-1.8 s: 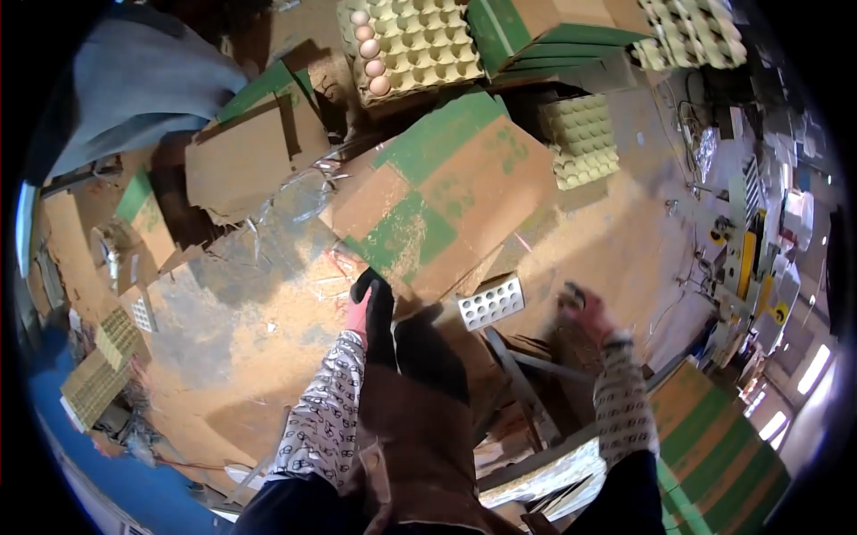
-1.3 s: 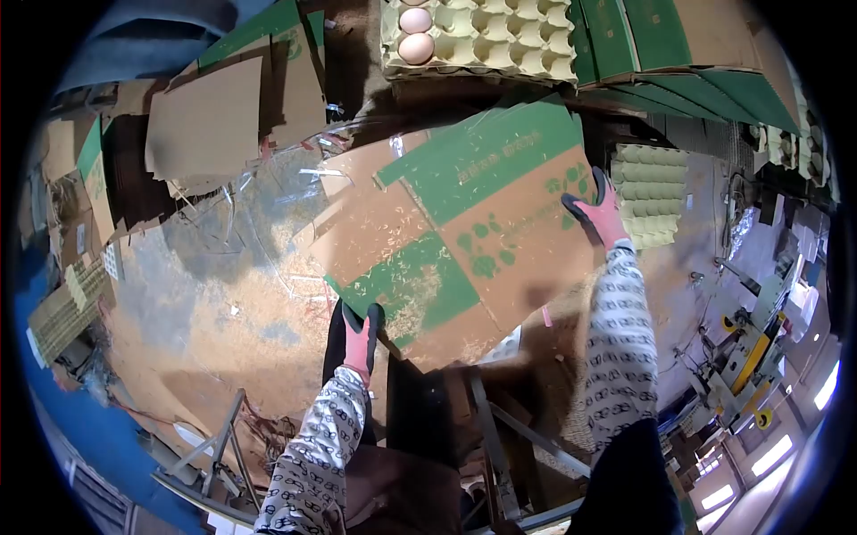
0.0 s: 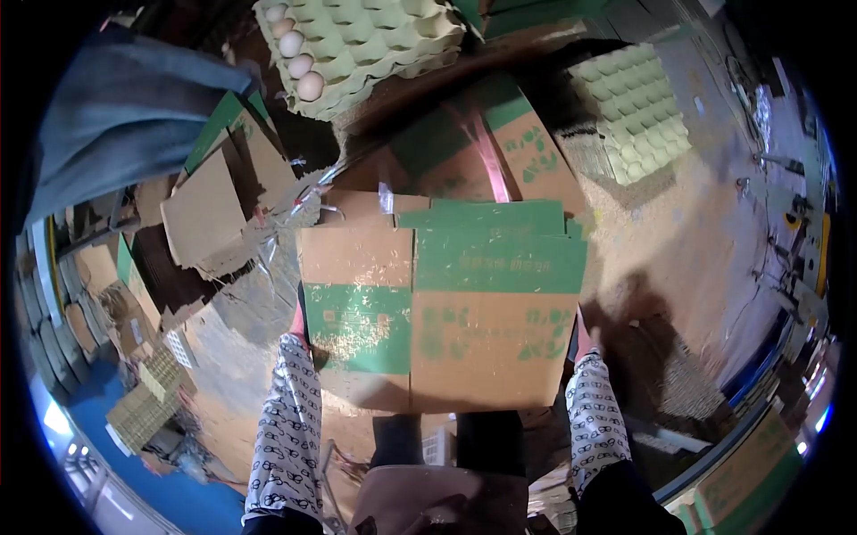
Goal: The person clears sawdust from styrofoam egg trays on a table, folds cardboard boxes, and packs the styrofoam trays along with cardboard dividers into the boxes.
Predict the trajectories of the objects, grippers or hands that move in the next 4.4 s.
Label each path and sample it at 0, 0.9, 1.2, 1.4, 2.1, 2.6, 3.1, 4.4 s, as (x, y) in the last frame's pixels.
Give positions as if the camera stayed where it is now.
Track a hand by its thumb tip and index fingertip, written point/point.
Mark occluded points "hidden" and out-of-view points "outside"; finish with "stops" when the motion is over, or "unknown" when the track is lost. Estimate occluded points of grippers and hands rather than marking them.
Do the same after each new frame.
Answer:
stack of flattened green-and-brown boxes: (442, 308) outside outside outside outside outside outside outside
left hand: (309, 285)/(335, 294) outside outside outside outside outside outside unknown
right hand: (578, 308)/(556, 302) outside outside outside outside outside outside unknown

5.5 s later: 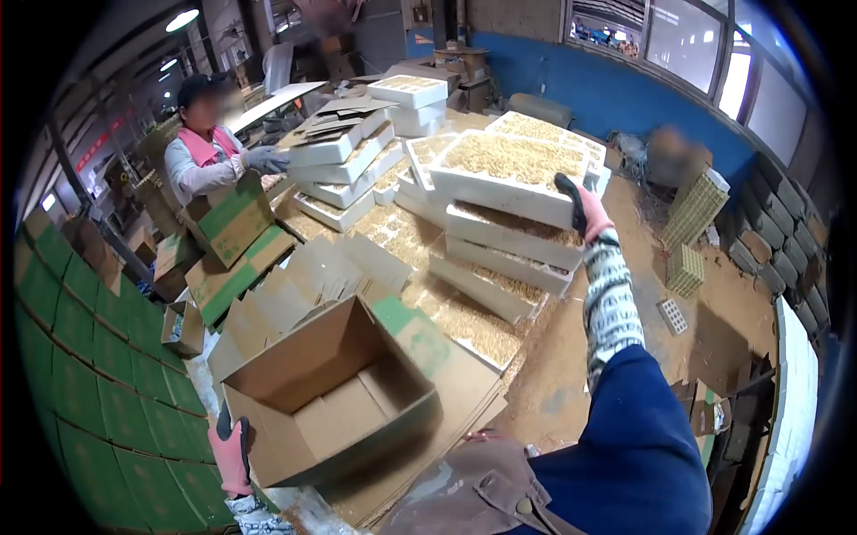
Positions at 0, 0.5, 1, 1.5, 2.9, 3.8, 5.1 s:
green-and-brown cardboard box: (335, 395) (367, 399) (369, 406) (362, 381) (343, 414) stops
styrofoam egg tray with sawdust: (509, 174) (355, 253) (371, 362) (357, 373) hidden hidden hidden
styrofoam egg tray with sawdust: (513, 234) (513, 234) (513, 234) (513, 234) (301, 335) (327, 409) (335, 405)
cardboard divider sheet: hidden hidden hidden hidden hidden (207, 364) (177, 362)
left hand: (240, 419)/(232, 410) (256, 405)/(246, 396) (270, 422)/(263, 413) (276, 416)/(263, 395) (255, 448)/(252, 433) (222, 418)/(217, 408) (188, 442)/(170, 428)
right hand: (564, 177)/(561, 179) (458, 285)/(448, 251) (408, 332)/(406, 322) (414, 354)/(408, 347) (421, 312)/(402, 279) (361, 350)/(353, 326) (321, 302)/(321, 296)

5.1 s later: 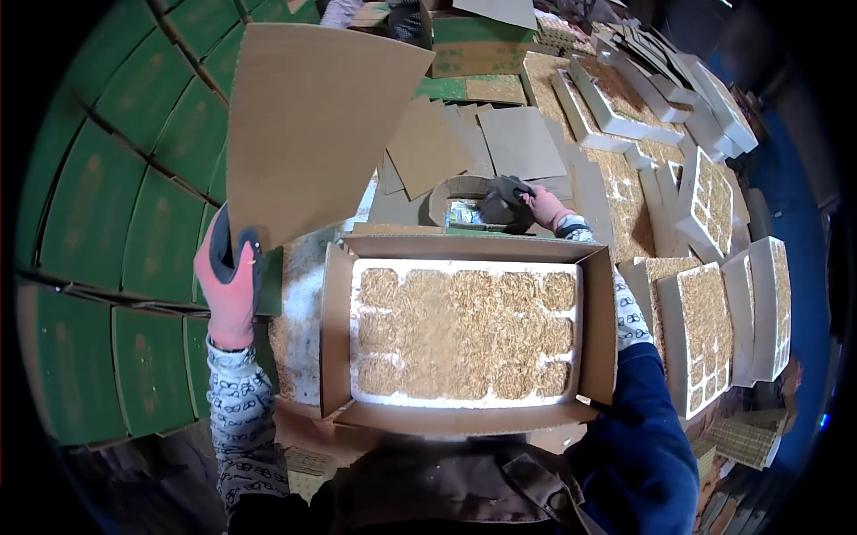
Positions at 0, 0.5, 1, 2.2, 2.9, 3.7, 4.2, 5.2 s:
green-and-brown cardboard box: (466, 334) (466, 334) (466, 334) (447, 328) (501, 371) (463, 318) (306, 150) (323, 159)
cardboard divider sheet: (315, 127) (312, 117) (454, 337) (487, 326) (490, 324) (495, 322) (386, 155) (315, 163)
left hand: (246, 240)/(233, 204) (233, 293)/(212, 249) (399, 414)/(422, 400) (335, 323)/(343, 294) (313, 209)/(304, 196) (344, 348)/(338, 321) (193, 234)/(210, 195) (307, 284)/(301, 273)
right hand: (520, 193)/(523, 185) (568, 232)/(556, 182) (537, 392)/(521, 335) (544, 333)/(553, 342) (566, 335)/(571, 334) (565, 333)/(554, 327) (446, 171)/(425, 180) (433, 208)/(443, 190)

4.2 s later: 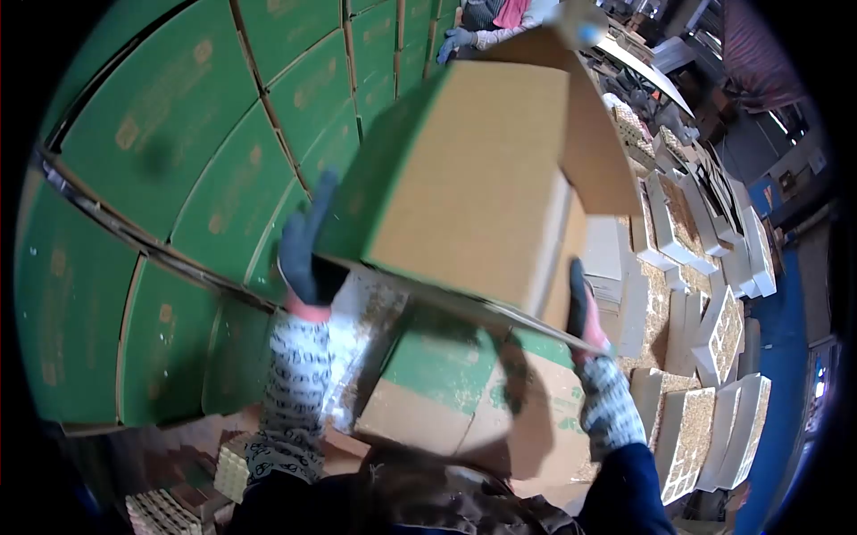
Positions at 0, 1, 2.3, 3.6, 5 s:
green-and-brown cardboard box: (475, 194) (438, 195) stops
green-and-brown cardboard box: hidden (494, 365) (605, 477) (561, 383) (570, 442)
styrofoam egg tray with sawdust: (684, 441) (684, 441) (684, 441) (684, 441) (599, 420)
cardboard divider sheet: (552, 241) (422, 185) stops
left hand: (304, 220)/(339, 183) (365, 305)/(358, 290) (546, 504)/(549, 484) (416, 363)/(426, 328) (513, 386)/(518, 353)
right hand: (578, 269)/(549, 265) (532, 285)/(542, 270) (693, 479)/(707, 453) (569, 480)/(595, 456) (662, 463)/(663, 444)

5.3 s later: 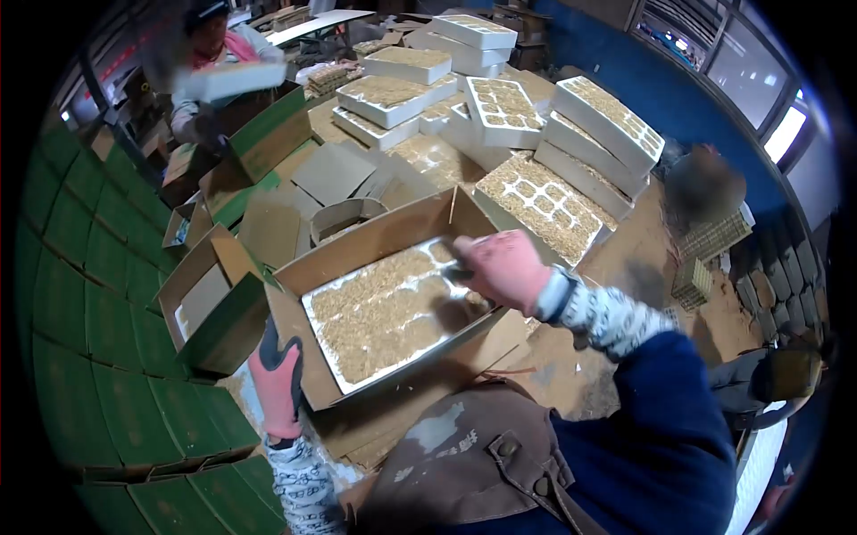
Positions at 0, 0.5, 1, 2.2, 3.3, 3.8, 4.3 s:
green-and-brown cardboard box: (382, 308) (409, 290) (392, 310) stops
styrofoam egg tray with sawdust: (391, 314) (408, 309) (408, 309) hidden hidden hidden hidden
styrofoam egg tray with sawdust: (542, 209) (536, 200) (507, 153) (391, 318) stops
cardboard divider sheet: hidden hidden hidden hidden (446, 163) (434, 125) (430, 135)
left hand: (294, 347)/(281, 327) (342, 366)/(334, 347) (314, 332)/(284, 289) (284, 270)/(285, 260) (315, 232)/(306, 215) (308, 224)/(300, 214) (310, 223)/(309, 214)
right hand: (478, 266)/(480, 244) (566, 222)/(574, 217) (606, 213)/(602, 188) (445, 180)/(454, 175) (500, 168)/(500, 158) (517, 175)/(515, 155) (482, 197)/(483, 171)

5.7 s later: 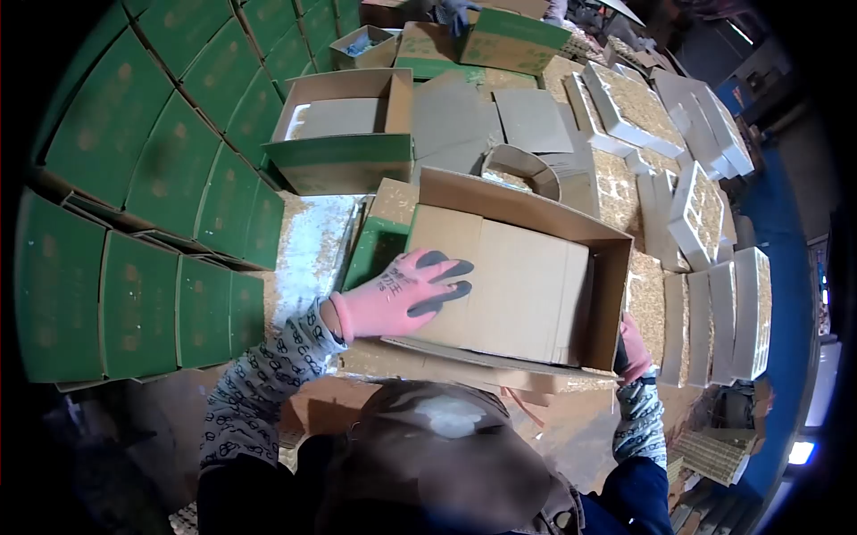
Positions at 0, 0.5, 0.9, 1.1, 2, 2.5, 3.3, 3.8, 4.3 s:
green-and-brown cardboard box: (502, 281) (509, 278) (523, 269) (517, 173) (325, 75) stops
green-and-brown cardboard box: hidden hidden hidden hidden (384, 245) (461, 271) (597, 392) (635, 320) (537, 275)
cardboard divider sheet: (522, 294) (515, 282) (574, 287) (574, 178) (309, 64) (309, 64) (309, 64) hidden hidden
left hand: (433, 313)/(467, 293) (439, 309)/(465, 282) (416, 311)/(423, 292) (400, 251)/(404, 228) (254, 157)/(228, 139) (396, 351)/(415, 316) (437, 329)/(455, 307) (402, 290)/(420, 209) (407, 324)/(425, 233)
right hand: (606, 318)/(593, 306) (564, 313)/(588, 278) (609, 296)/(597, 292) (622, 234)/(590, 229) (423, 77)/(437, 65) (491, 203)/(513, 172) (702, 311)/(717, 308) (696, 286)/(722, 280) (522, 242)/(503, 226)

